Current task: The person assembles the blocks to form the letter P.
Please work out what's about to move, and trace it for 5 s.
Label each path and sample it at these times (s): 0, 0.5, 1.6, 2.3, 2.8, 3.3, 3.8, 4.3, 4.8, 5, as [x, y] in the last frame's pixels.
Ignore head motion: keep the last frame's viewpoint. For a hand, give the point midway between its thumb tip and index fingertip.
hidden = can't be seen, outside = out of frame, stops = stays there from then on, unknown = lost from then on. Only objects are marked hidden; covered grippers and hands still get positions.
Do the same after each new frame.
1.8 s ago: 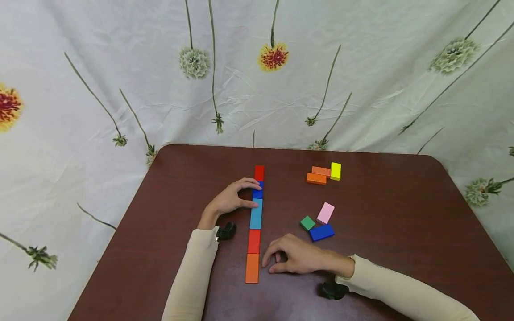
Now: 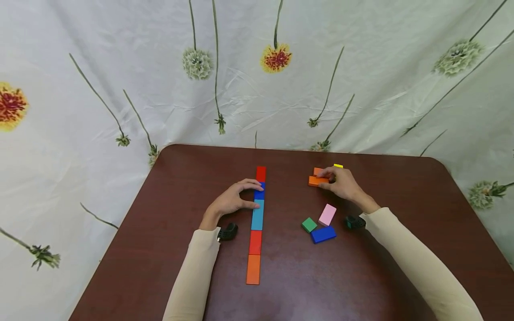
bright orange block: [318, 181] [318, 182] [291, 176] [281, 173] [278, 173] stops
right hand: [308, 181] [310, 184] [283, 177] [277, 171] [274, 171] [272, 171] [272, 169] [282, 169] [297, 169] [303, 171]

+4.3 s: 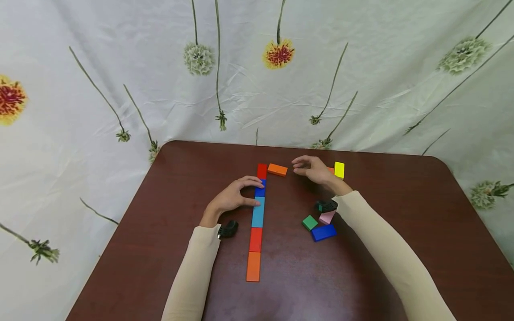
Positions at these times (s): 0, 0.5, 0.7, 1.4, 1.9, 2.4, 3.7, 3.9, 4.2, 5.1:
salmon orange block: [331, 169] [331, 169] [331, 169] [323, 171] [315, 171] [299, 177] [292, 174] [292, 173] [291, 173] [295, 176]
right hand: [283, 167] [298, 167] [304, 169] [314, 170] [303, 170] [289, 175] [276, 173] [276, 172] [276, 172] [281, 169]

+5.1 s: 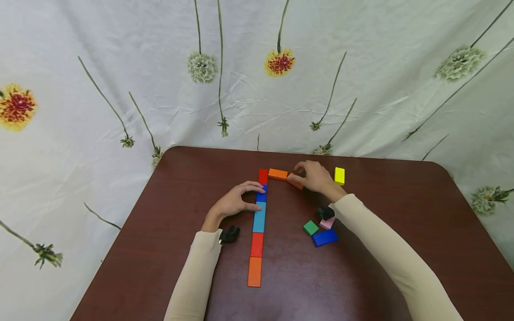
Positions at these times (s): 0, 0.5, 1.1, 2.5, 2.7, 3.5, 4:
yellow block: [340, 176] [339, 175] [339, 174] [327, 182] [323, 186] [311, 197] [312, 197]
right hand: [282, 174] [301, 170] [321, 173] [317, 184] [312, 189] [300, 199] [302, 198]

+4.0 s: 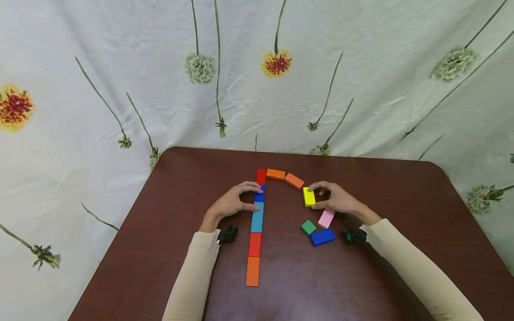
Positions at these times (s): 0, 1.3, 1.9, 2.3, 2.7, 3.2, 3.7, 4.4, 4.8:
pink block: [326, 218] [326, 218] [326, 218] [326, 218] [326, 218] [327, 218] [325, 218] [322, 215] [313, 212]
right hand: [299, 198] [297, 199] [297, 199] [299, 198] [307, 198] [314, 211] [315, 215] [313, 216] [304, 214]

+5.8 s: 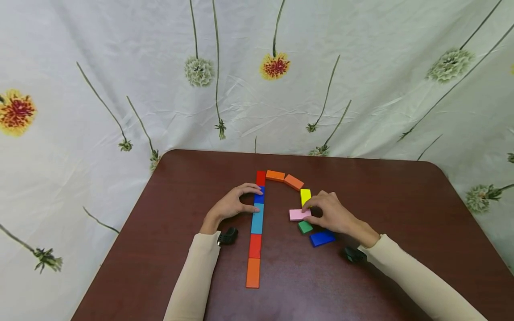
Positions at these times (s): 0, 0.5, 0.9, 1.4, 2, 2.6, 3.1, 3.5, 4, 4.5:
long dark blue block: [322, 238] [322, 238] [322, 238] [322, 238] [322, 238] [323, 237] [324, 236] [316, 229] [299, 217] [282, 212]
right hand: [293, 216] [296, 216] [296, 215] [300, 216] [310, 236] [312, 241] [313, 240] [306, 232] [289, 220] [271, 214]

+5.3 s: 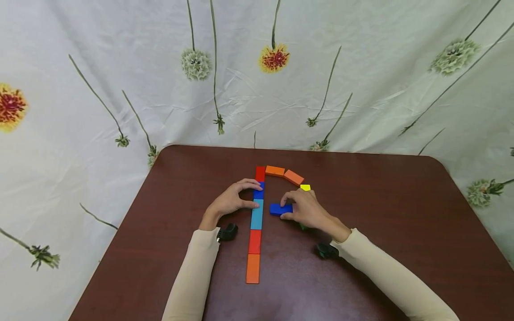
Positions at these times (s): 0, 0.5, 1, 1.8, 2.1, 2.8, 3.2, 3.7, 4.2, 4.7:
small green block: [303, 227] [303, 227] [303, 227] [303, 227] [303, 227] [304, 228] [303, 228] [301, 227] [293, 221] [279, 212]
right hand: [271, 212] [276, 212] [300, 210] [303, 209] [302, 210] [292, 229] [293, 229] [292, 230] [286, 224] [271, 213]

